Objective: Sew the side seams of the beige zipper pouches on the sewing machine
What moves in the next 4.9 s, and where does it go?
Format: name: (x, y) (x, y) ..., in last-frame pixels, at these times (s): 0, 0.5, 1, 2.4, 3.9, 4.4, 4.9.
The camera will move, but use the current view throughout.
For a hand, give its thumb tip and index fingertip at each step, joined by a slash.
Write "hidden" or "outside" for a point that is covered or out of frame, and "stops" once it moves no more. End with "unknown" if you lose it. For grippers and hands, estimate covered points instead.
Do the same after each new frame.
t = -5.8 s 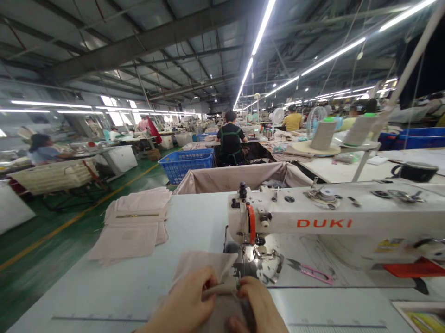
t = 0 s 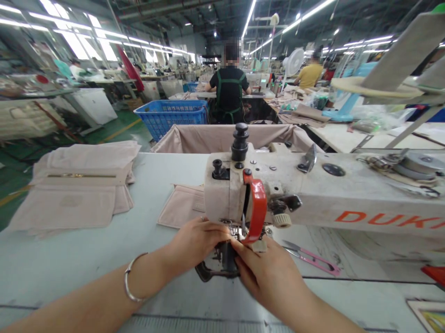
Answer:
beige zipper pouch: (186, 209) (187, 203) (193, 304) (203, 297) (207, 287) (204, 264) (202, 236)
left hand: (224, 236)/(231, 240) (222, 229)/(230, 231) (223, 242)/(229, 248) outside unknown
right hand: (243, 258)/(231, 245) (241, 257)/(231, 245) (246, 261)/(232, 249) outside outside (241, 326)/(230, 329) (238, 293)/(227, 285)

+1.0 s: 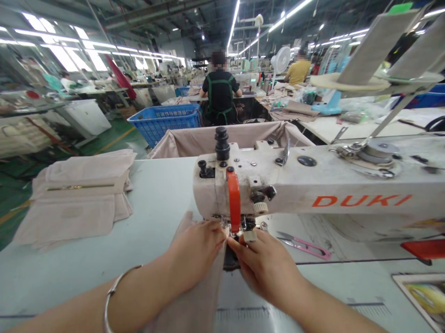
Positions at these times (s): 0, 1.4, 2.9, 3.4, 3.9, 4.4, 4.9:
beige zipper pouch: (195, 296) (204, 289) (206, 278) (203, 259) (200, 233) (194, 208) (193, 198)
left hand: (220, 237)/(226, 242) outside unknown
right hand: (242, 253)/(228, 243) outside outside (239, 310)/(229, 314) (235, 281)/(225, 275) (237, 257)/(226, 243) (237, 253)/(225, 242)

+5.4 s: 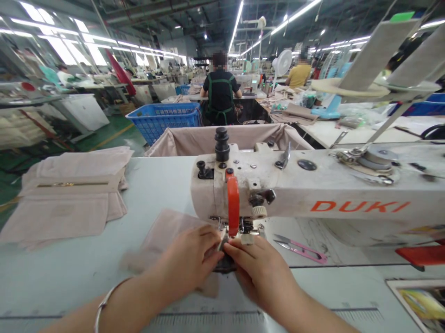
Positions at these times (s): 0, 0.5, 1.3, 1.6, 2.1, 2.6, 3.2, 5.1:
beige zipper pouch: (170, 240) (181, 256) (183, 210) (179, 227) (180, 216) (180, 214) (181, 214) hidden
left hand: (220, 250)/(224, 248) (220, 287)/(232, 272) (212, 246)/(218, 241) (221, 249)/(225, 251) (217, 234)/(225, 236) (217, 233)/(225, 234) (217, 237)/(224, 238) (74, 220)/(76, 209)
right hand: (236, 257)/(223, 249) (236, 260)/(224, 259) (246, 244)/(242, 248) (236, 251)/(236, 257) (237, 242)/(227, 244) stops

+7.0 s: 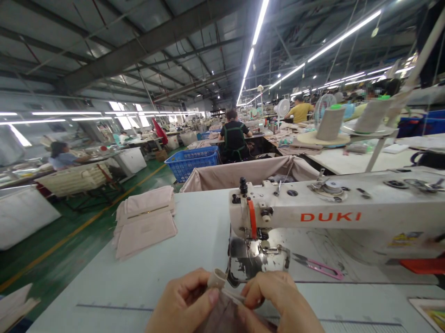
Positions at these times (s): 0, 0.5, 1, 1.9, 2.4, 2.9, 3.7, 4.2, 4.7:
beige zipper pouch: (224, 310) (216, 283) (222, 257) (222, 251) (224, 248) (222, 245) (223, 234) (221, 234) (219, 228)
left hand: (222, 291)/(220, 299) (234, 250)/(236, 250) (242, 260)/(253, 254) (243, 258)/(254, 251) (241, 276)/(257, 270) (248, 275)/(259, 269) (250, 262)/(255, 267) (250, 263)/(257, 269) (246, 251)/(252, 257)
right hand: (248, 309)/(248, 312) (244, 287)/(238, 286) (259, 279)/(250, 276) (257, 280)/(247, 273) (275, 257)/(271, 255) (258, 291)/(254, 290) (263, 277)/(256, 275) (264, 277)/(255, 274) (261, 272)/(251, 257)

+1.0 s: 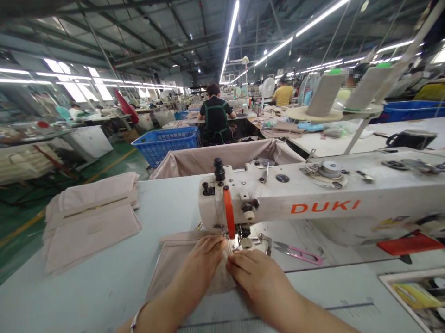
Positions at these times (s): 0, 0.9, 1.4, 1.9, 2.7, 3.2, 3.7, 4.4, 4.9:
beige zipper pouch: (189, 266) (189, 262) (191, 260) (189, 253) (189, 239) (187, 239) (187, 229) (185, 225) (192, 256)
left hand: (219, 256)/(232, 248) (220, 256)/(233, 246) (216, 279)/(236, 269) (225, 274)/(238, 266) (227, 262)/(233, 265) (227, 262)/(235, 267) (223, 247)/(231, 252) (222, 239)/(226, 242) unknown
right hand: (237, 277)/(227, 275) (235, 279)/(224, 274) (256, 250)/(252, 248) (236, 294)/(231, 294) (242, 276)/(234, 276) (243, 276)/(233, 274) (240, 269)/(229, 253) (238, 268)/(230, 252) (238, 267)/(230, 257)

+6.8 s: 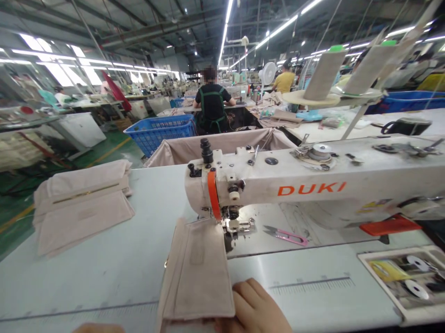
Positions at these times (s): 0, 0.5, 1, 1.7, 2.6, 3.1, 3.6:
beige zipper pouch: (198, 270) (197, 263) (200, 267) (199, 267) (199, 264) (196, 258) (197, 245)
right hand: (218, 306)/(226, 315) (229, 318)/(229, 329) (234, 325)/(231, 330) (238, 332)/outside (235, 313)/(233, 330) unknown

